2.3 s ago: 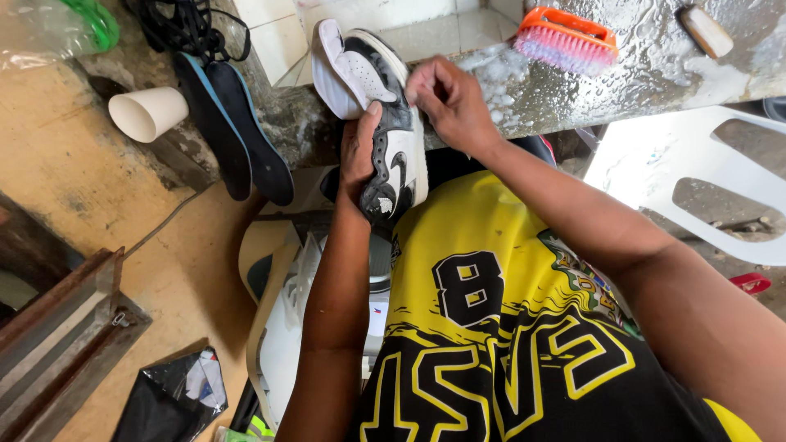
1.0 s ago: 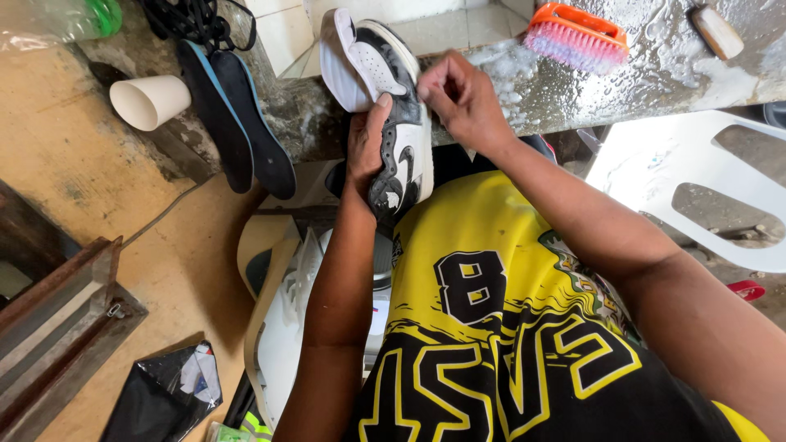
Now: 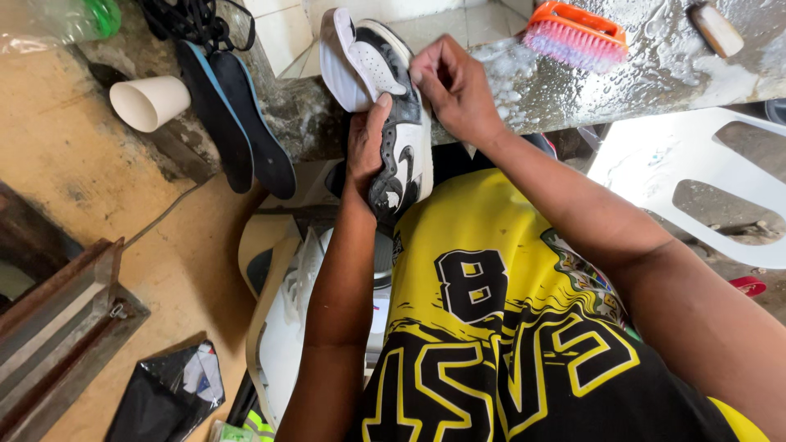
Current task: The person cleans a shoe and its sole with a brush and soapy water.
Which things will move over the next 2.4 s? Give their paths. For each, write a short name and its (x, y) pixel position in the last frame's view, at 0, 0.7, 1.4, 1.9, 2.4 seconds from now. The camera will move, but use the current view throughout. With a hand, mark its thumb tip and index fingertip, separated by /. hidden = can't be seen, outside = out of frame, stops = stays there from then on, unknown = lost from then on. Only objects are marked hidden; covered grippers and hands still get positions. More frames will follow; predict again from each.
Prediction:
right hand: (416, 79)/(423, 78) (420, 83)/(427, 82) (409, 50)/(414, 50) (419, 60)/(421, 63) (417, 60)/(419, 61)

